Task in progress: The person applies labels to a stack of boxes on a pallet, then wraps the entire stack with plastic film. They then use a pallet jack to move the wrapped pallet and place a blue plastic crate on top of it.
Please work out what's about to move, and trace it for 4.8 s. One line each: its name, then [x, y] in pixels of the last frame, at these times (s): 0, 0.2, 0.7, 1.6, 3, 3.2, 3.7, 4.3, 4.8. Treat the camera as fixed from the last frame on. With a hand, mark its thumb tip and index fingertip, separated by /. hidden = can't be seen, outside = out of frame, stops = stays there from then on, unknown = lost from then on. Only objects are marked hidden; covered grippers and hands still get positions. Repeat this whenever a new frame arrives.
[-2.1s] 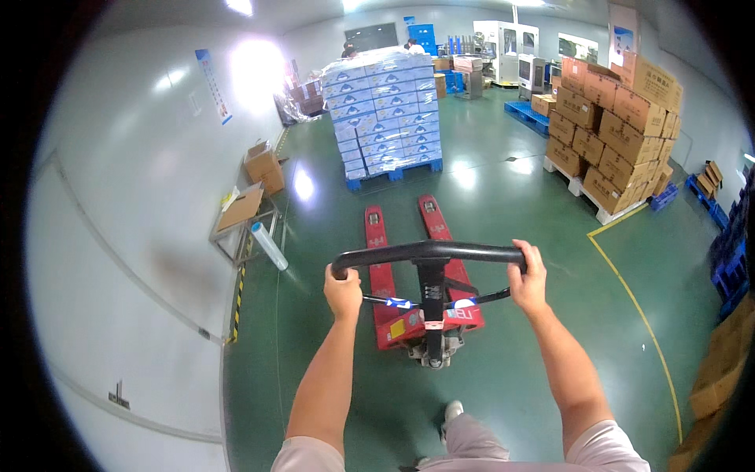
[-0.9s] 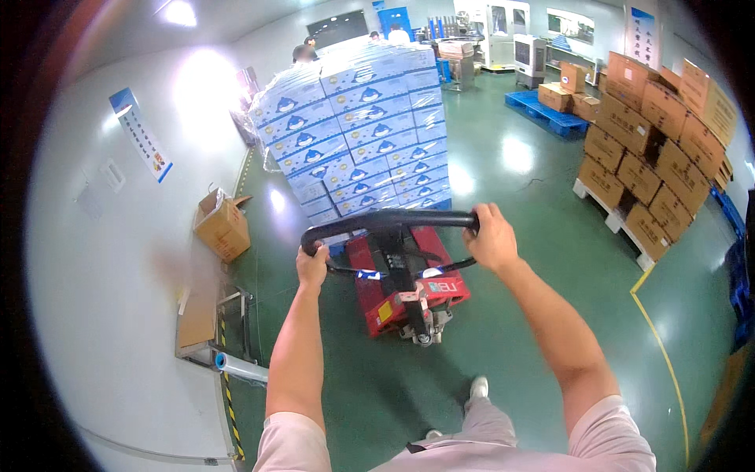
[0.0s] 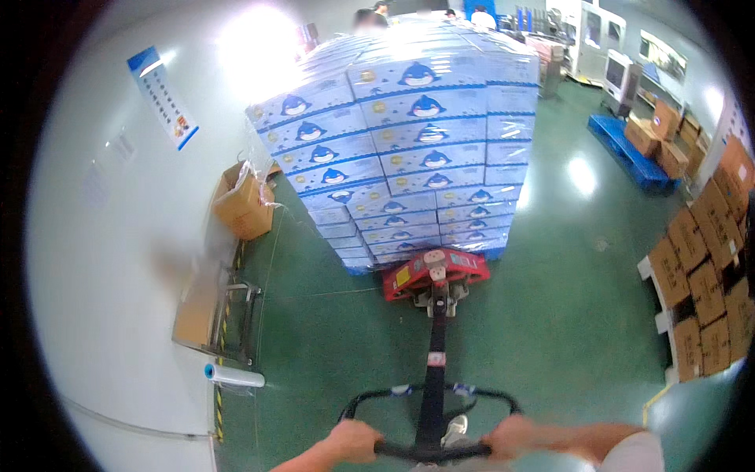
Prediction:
red pallet jack with black handle: [438, 286] [435, 287] [434, 315] [442, 317] [430, 307] [440, 306] [438, 310] [443, 301] [442, 301]
left hand: [373, 446]/[372, 439] outside outside/[399, 469] outside/[394, 465] outside outside outside/[404, 469] outside outside
right hand: [492, 454]/[495, 444] outside/[487, 470] outside/[485, 466] [483, 468]/[486, 461] outside/[493, 461] [490, 471]/[490, 463] [486, 470]/[491, 460] outside/[495, 468] outside

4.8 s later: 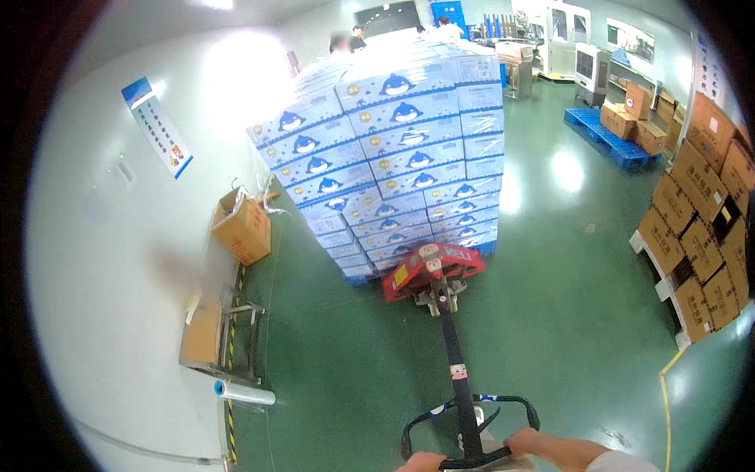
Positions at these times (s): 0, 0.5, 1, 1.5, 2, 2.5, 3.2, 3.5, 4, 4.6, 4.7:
left hand: [439, 468]/[437, 463] [427, 464]/[423, 460] [441, 468]/[440, 461] [438, 462]/[438, 453] [415, 422]/[416, 412] [427, 468]/[427, 462] [419, 454]/[422, 446] [423, 466]/[422, 459] [412, 435]/[416, 422] [436, 468]/[432, 463] [430, 462]/[426, 455]
right hand: [515, 448]/[515, 444] [504, 453]/[504, 447] [511, 454]/[511, 444] [519, 441]/[518, 432] [513, 403]/[512, 396] [507, 451]/[506, 445] [507, 437]/[505, 428] [503, 453]/[502, 444] [506, 419]/[508, 409] [496, 460]/[497, 453] [492, 452]/[495, 444]

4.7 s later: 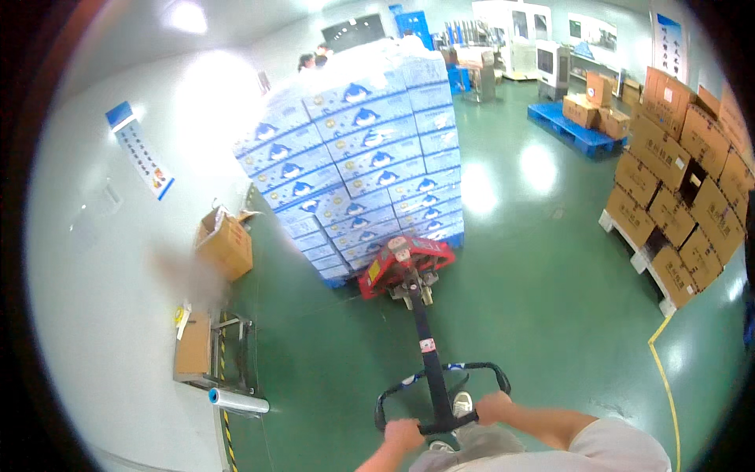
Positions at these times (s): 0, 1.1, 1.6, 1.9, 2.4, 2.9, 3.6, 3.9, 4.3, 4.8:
red pallet jack with black handle: [407, 270] [415, 300] [409, 294] [412, 287] [413, 278] [399, 260] [480, 256] hidden hidden hidden
film-wrapped pallet of light blue boxes: [362, 163] [346, 201] [337, 181] [351, 167] [367, 143] [400, 152] [400, 152] [400, 152] hidden hidden
left hand: [422, 434]/[418, 428] [398, 444]/[395, 432] [366, 440]/[363, 429] [361, 432]/[359, 423] [347, 396]/[341, 386] [339, 179]/[324, 171] [374, 130]/[353, 140] unknown
right hand: [483, 419]/[486, 412] [466, 436]/[473, 425] [439, 442]/[448, 431] [439, 432]/[448, 424] [426, 397]/[437, 388] [431, 319]/[439, 289] outside [607, 367]/[604, 371] [655, 411]/[649, 421] [706, 378]/[701, 387]

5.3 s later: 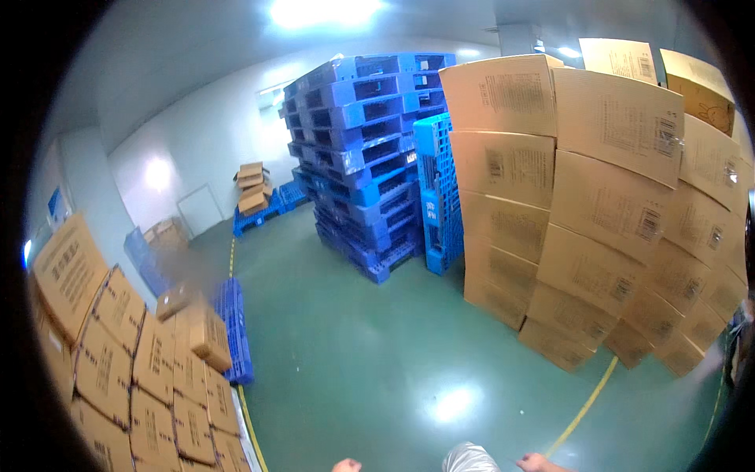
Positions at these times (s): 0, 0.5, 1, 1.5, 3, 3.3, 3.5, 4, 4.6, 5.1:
blue plastic pallet: [360, 71] [360, 71] [360, 71] [369, 64] [327, 66] [320, 66] [313, 67] [311, 68] [303, 113] [332, 125]
left hand: [365, 464]/[361, 465] [367, 323]/[365, 327] [352, 135]/[353, 131] [364, 57]/[364, 50] unknown
right hand: [519, 463]/[525, 460] [479, 342]/[486, 345] [405, 135]/[409, 134] [409, 55]/[417, 56] [382, 28]/[379, 28] [378, 23]/[378, 23] [370, 25]/[374, 25] [353, 25]/[364, 22] [319, 68]/[325, 55] [337, 103]/[333, 97]

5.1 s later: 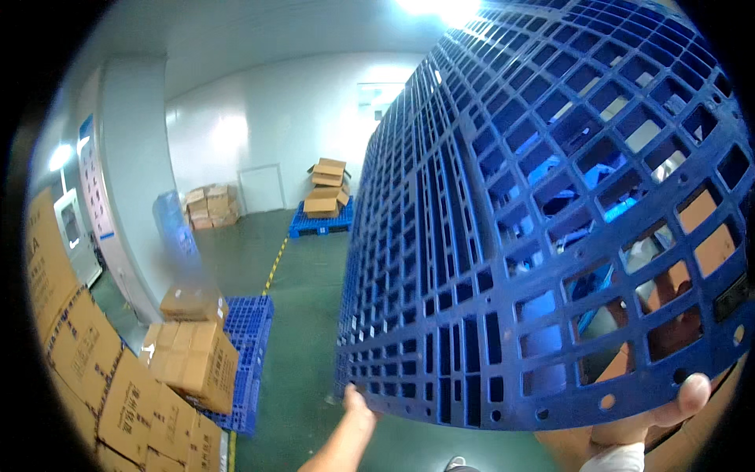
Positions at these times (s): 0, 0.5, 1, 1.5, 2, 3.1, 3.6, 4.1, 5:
blue plastic pallet: [507, 224] [481, 252] [480, 290] [450, 288] [429, 257] [429, 257] [429, 257] [416, 226] [513, 338]
left hand: [363, 379]/[382, 368] [467, 448]/[479, 441] [464, 439]/[477, 437] outside [309, 444]/[308, 448] [268, 270]/[267, 274] [360, 190]/[362, 196] [390, 166]/[399, 173] [468, 194]/[474, 210]
right hand: [702, 357]/[691, 298] [549, 246]/[532, 226] [568, 314]/[561, 298] [505, 456]/[504, 453] [443, 388]/[448, 391] [347, 256]/[350, 263] [344, 283]/[349, 294] [364, 179]/[371, 188] [427, 229]/[422, 234]

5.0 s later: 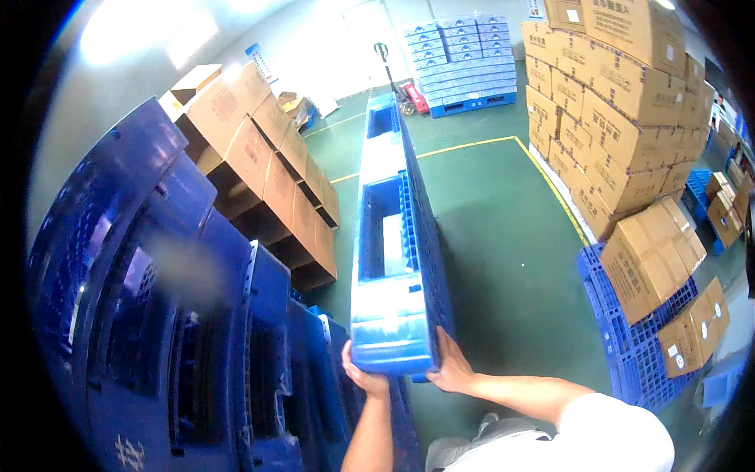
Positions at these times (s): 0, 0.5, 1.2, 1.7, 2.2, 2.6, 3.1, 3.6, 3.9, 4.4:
blue plastic pallet: [395, 218] [380, 163] [382, 125] [383, 110] [387, 101] [395, 89] [414, 71] [441, 60] [459, 51] [503, 48]
left hand: [346, 362]/[353, 340] [308, 217]/[322, 210] [316, 149]/[328, 148] [313, 125]/[324, 125] [321, 111]/[328, 114] [333, 92]/[341, 97] [363, 73]/[369, 77] [399, 59]/[405, 60] [426, 51]/[431, 52] [468, 42]/[473, 45]
right hand: [428, 370]/[442, 329] [368, 235]/[383, 205] [349, 157]/[365, 143] [333, 136]/[349, 128] [331, 123]/[346, 116] [342, 110]/[354, 105] [368, 94]/[380, 88] [404, 83]/[412, 80] [431, 68]/[438, 64] [474, 60]/[484, 55]

